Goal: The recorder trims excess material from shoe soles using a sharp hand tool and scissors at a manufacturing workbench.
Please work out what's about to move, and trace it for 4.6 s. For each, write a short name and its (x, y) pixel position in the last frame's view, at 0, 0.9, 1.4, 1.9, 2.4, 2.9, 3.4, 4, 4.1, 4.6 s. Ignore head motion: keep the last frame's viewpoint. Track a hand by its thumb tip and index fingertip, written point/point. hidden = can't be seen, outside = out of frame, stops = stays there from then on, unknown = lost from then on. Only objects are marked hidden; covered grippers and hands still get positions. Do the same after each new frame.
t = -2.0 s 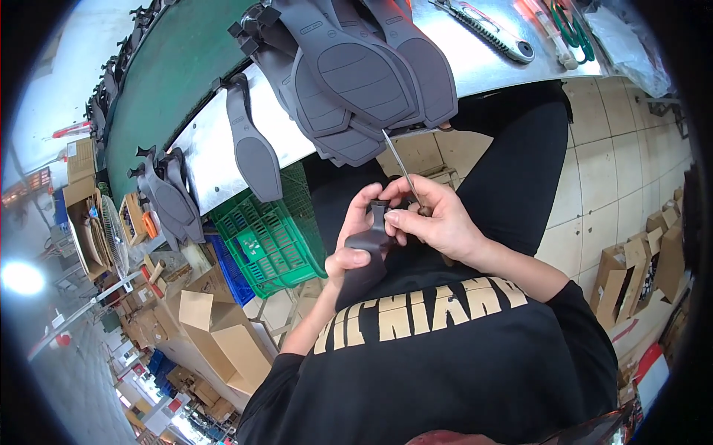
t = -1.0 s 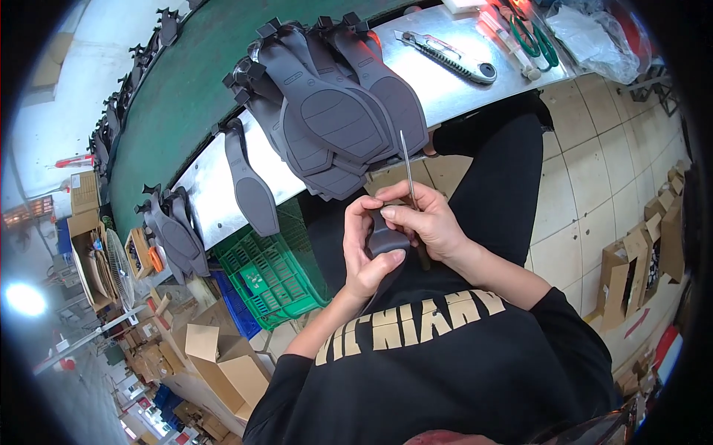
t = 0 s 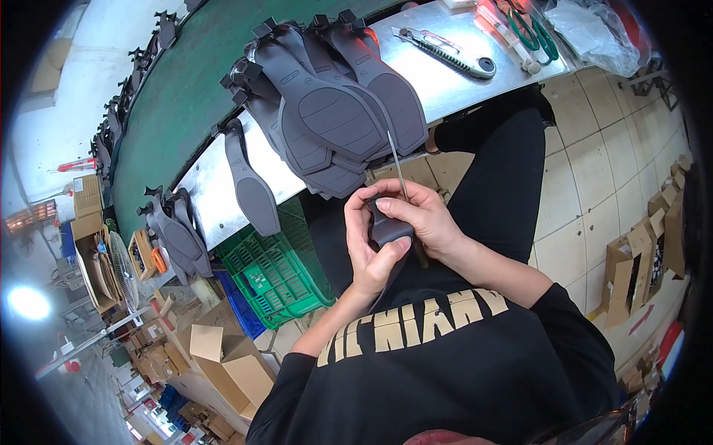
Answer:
thin metal trimming tool with brown handle: (405, 199) (410, 199) (408, 206) (407, 208) (405, 210) (407, 209) (439, 182) (421, 224) (431, 219) (390, 188)
dark gray heeled shoe sole: (388, 237) (392, 237) (385, 252) (382, 254) (383, 256) (391, 257) (395, 226) (343, 211) (313, 209) (335, 211)
left hand: (402, 241)/(373, 188) (406, 242)/(379, 191) (366, 215)/(375, 194) (365, 214)/(374, 197) (350, 208)/(373, 199) (349, 207)/(375, 205) (392, 257)/(375, 198) (335, 226)/(330, 200) (312, 223)/(305, 198) (333, 231)/(326, 199)
right hand: (384, 204)/(372, 194) (386, 204)/(376, 195) (384, 208)/(376, 204) (381, 210)/(373, 204) (380, 213)/(371, 205) (383, 212)/(372, 205) (416, 187)/(403, 169) (407, 214)/(385, 187) (408, 213)/(387, 186) (361, 211)/(356, 170)

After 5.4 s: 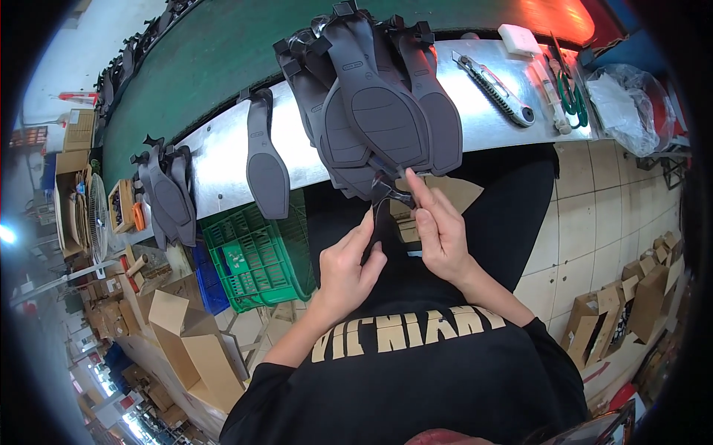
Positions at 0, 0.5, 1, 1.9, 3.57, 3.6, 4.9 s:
thin metal trimming tool with brown handle: (418, 208) (402, 217) (427, 205) (455, 199) (502, 228) (493, 237) (405, 218)
dark gray heeled shoe sole: (381, 222) (377, 223) (360, 227) (187, 206) (165, 197) stops
dark gray heeled shoe sole: (371, 98) (371, 98) (371, 98) (371, 98) (426, 192) (422, 193) (389, 241)
left hand: (376, 247)/(376, 205) (375, 254)/(376, 215) (356, 240)/(353, 201) (179, 202)/(170, 183) (408, 148)/(389, 74) (409, 154)/(393, 79) (412, 244)/(398, 199)
right hand: (414, 213)/(416, 167) (405, 226)/(404, 176) (427, 209)/(413, 174) (448, 184)/(433, 166) (464, 249)/(478, 217) (458, 252)/(473, 223) (407, 227)/(397, 176)

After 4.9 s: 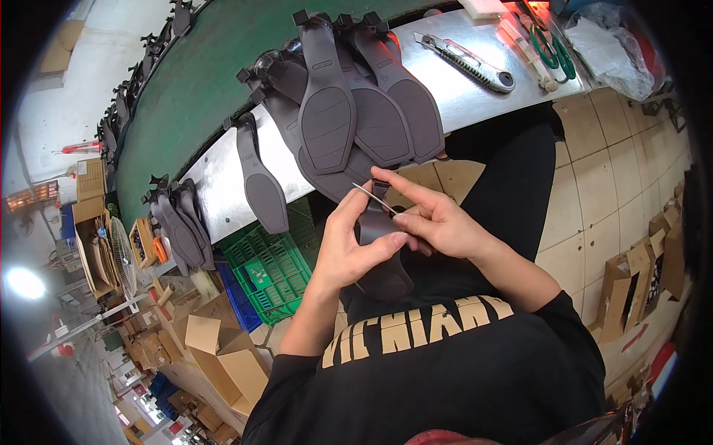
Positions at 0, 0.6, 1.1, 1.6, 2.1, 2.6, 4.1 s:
thin metal trimming tool with brown handle: (394, 212) (412, 196) (408, 225) (419, 236) (410, 255) (383, 173) (388, 167)
dark gray heeled shoe sole: (379, 239) (362, 239) (368, 226) (381, 240) (368, 236) (383, 251) (394, 243)
left hand: (401, 238)/(385, 195) (366, 222)/(359, 164) (329, 175)/(317, 133) (337, 180)/(338, 153) (334, 190)/(331, 157) (351, 203)/(343, 173) (357, 196)/(348, 173)
right hand: (397, 222)/(380, 172) (401, 195)/(378, 170) (392, 254)/(375, 220) (421, 268)/(393, 242) (410, 262)/(392, 245) (375, 197)/(373, 185) (367, 192)/(372, 189)

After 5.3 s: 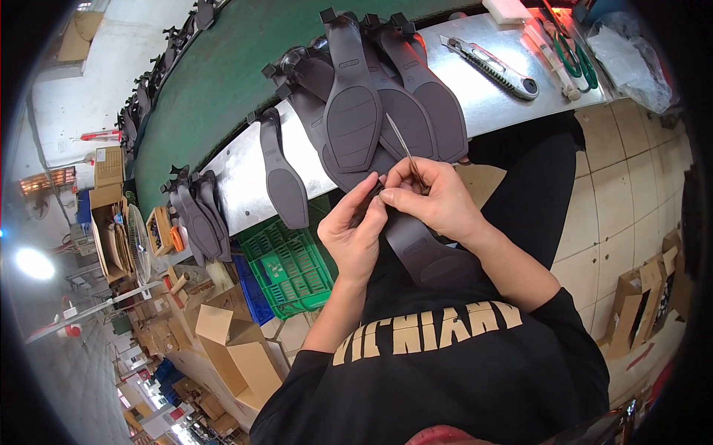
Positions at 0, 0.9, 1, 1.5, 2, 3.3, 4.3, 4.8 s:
thin metal trimming tool with brown handle: (417, 172) (414, 171) (414, 171) (429, 176) (443, 192) (443, 148) (443, 272) (452, 269)
dark gray heeled shoe sole: (414, 245) (419, 244) (420, 244) (414, 250) (421, 249) (415, 220) (389, 289) (396, 289)
left hand: (379, 199)/(370, 175) (383, 198)/(375, 177) (384, 199)/(377, 177) (376, 198)/(371, 178) (386, 208)/(378, 177) (352, 187)/(345, 132) (419, 284)/(425, 262) (426, 289)/(433, 271)
right hand: (386, 196)/(390, 192) (392, 190)/(394, 189) (393, 189)/(394, 188) (400, 182)/(394, 180) (414, 215)/(407, 176) (395, 179)/(399, 132) (441, 273)/(418, 239) (449, 269)/(427, 249)

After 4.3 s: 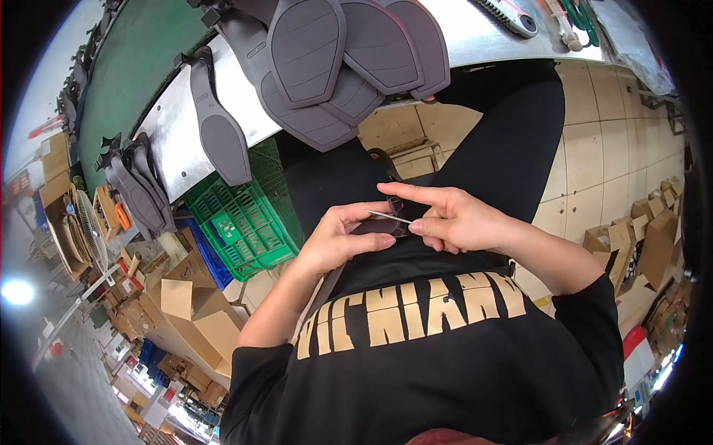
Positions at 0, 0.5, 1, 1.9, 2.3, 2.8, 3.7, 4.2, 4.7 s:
thin metal trimming tool with brown handle: (418, 226) (429, 221) (440, 223) (448, 223) (463, 185) (466, 149) stops
dark gray heeled shoe sole: (354, 247) (363, 247) (368, 247) (376, 239) (379, 226) (413, 186) stops
left hand: (390, 241)/(395, 213) (398, 246)/(404, 223) (403, 248)/(405, 222) (409, 242)/(406, 214) (423, 210)/(419, 172) (453, 159)/(444, 118) (451, 159)/(443, 120) (461, 158)/(450, 118) (462, 157)/(447, 118)
right hand: (416, 227)/(386, 187) (425, 221)/(396, 197) (432, 220)/(403, 199) (437, 215)/(413, 191) (440, 179)/(424, 162) (455, 126)/(433, 111) (459, 123)/(435, 111) (455, 124)/(435, 110) (453, 123)/(434, 112)

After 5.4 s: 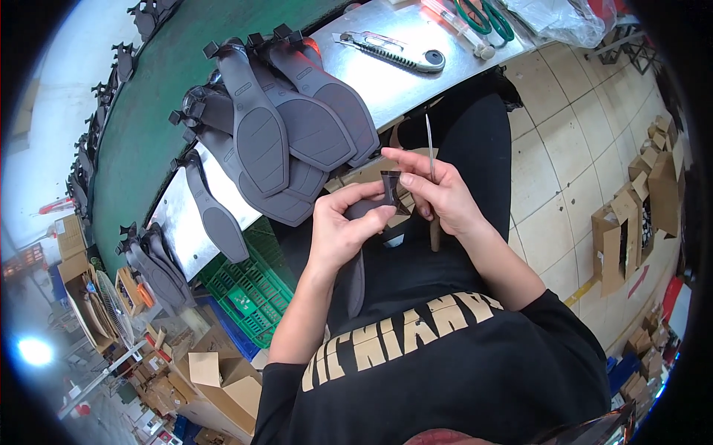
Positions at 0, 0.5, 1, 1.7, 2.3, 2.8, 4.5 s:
thin metal trimming tool with brown handle: (433, 184) (433, 184) (439, 188) (438, 190) (436, 190) (436, 198) (418, 236)
dark gray heeled shoe sole: (356, 239) (362, 238) (359, 237) (358, 237) (357, 237) (363, 246) (342, 270)
left hand: (389, 210)/(385, 187) (388, 217)/(393, 198) (373, 186)/(381, 176) (382, 193)/(386, 182) (380, 195)/(385, 187) (384, 204)/(389, 197) (384, 252)/(383, 234)
right hand: (403, 177)/(387, 158) (400, 186)/(387, 171) (405, 182)/(395, 173) (401, 186)/(396, 181) (399, 191)/(398, 187) (402, 200)/(401, 196) (413, 229)/(388, 196)

